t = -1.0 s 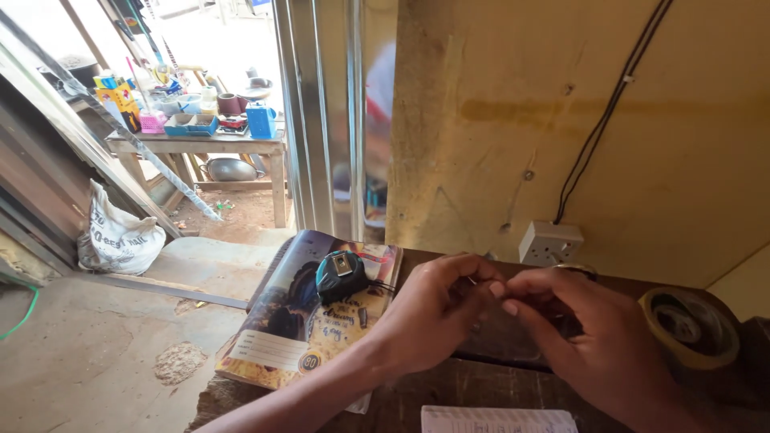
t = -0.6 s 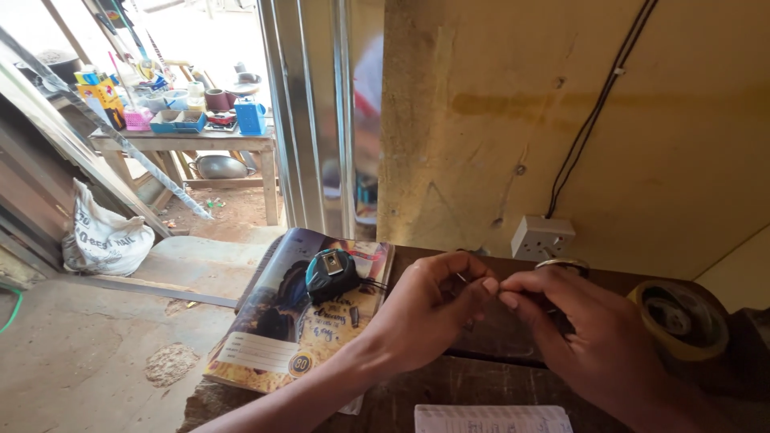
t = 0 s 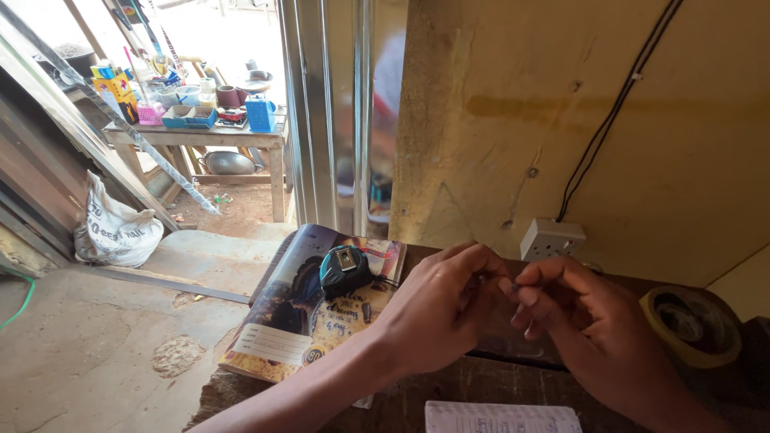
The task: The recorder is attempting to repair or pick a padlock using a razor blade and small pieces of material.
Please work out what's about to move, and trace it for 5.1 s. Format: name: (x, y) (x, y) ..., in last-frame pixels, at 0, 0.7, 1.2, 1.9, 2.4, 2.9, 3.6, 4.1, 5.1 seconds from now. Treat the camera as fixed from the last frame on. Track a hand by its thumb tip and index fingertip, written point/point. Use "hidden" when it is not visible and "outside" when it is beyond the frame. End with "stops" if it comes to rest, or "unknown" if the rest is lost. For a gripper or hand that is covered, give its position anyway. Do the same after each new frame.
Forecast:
small thin razor blade piece: (514, 285) (519, 283) (520, 281) (532, 291) (528, 292) stops
left hand: (492, 294)/(501, 283) (512, 282)/(514, 298) (515, 286)/(511, 289) (528, 290)/(529, 297) (521, 290)/(526, 297) (508, 295)/(526, 274) (516, 298)/(520, 274) (509, 283)/(522, 272) (517, 301)/(516, 287)
right hand: (530, 298)/(519, 289) (540, 296)/(538, 281) (535, 289)/(528, 287) (552, 288)/(532, 294) (547, 295)/(527, 302) (544, 281)/(528, 289) (539, 292)/(523, 294) stops

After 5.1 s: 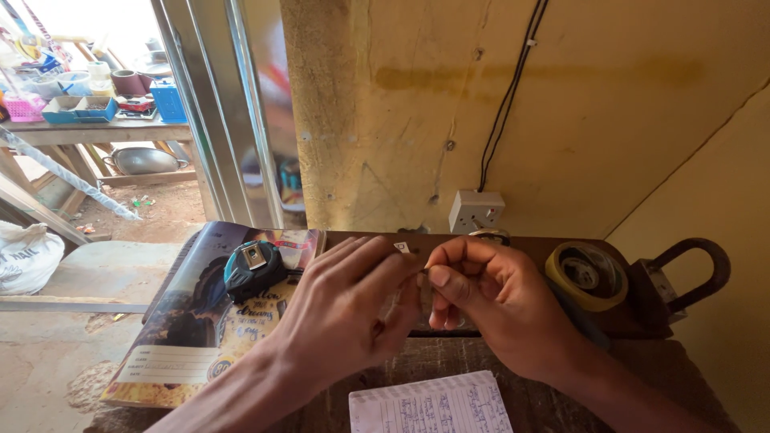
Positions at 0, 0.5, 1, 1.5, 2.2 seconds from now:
left hand: (413, 288)/(409, 275) (401, 273)/(408, 265) (413, 274)/(422, 266) (373, 251)/(386, 234) (356, 286)/(373, 274)
right hand: (440, 274)/(431, 276) (434, 279)/(431, 278) (442, 273)/(426, 279) (432, 288)/(433, 275) (429, 295)/(430, 284)

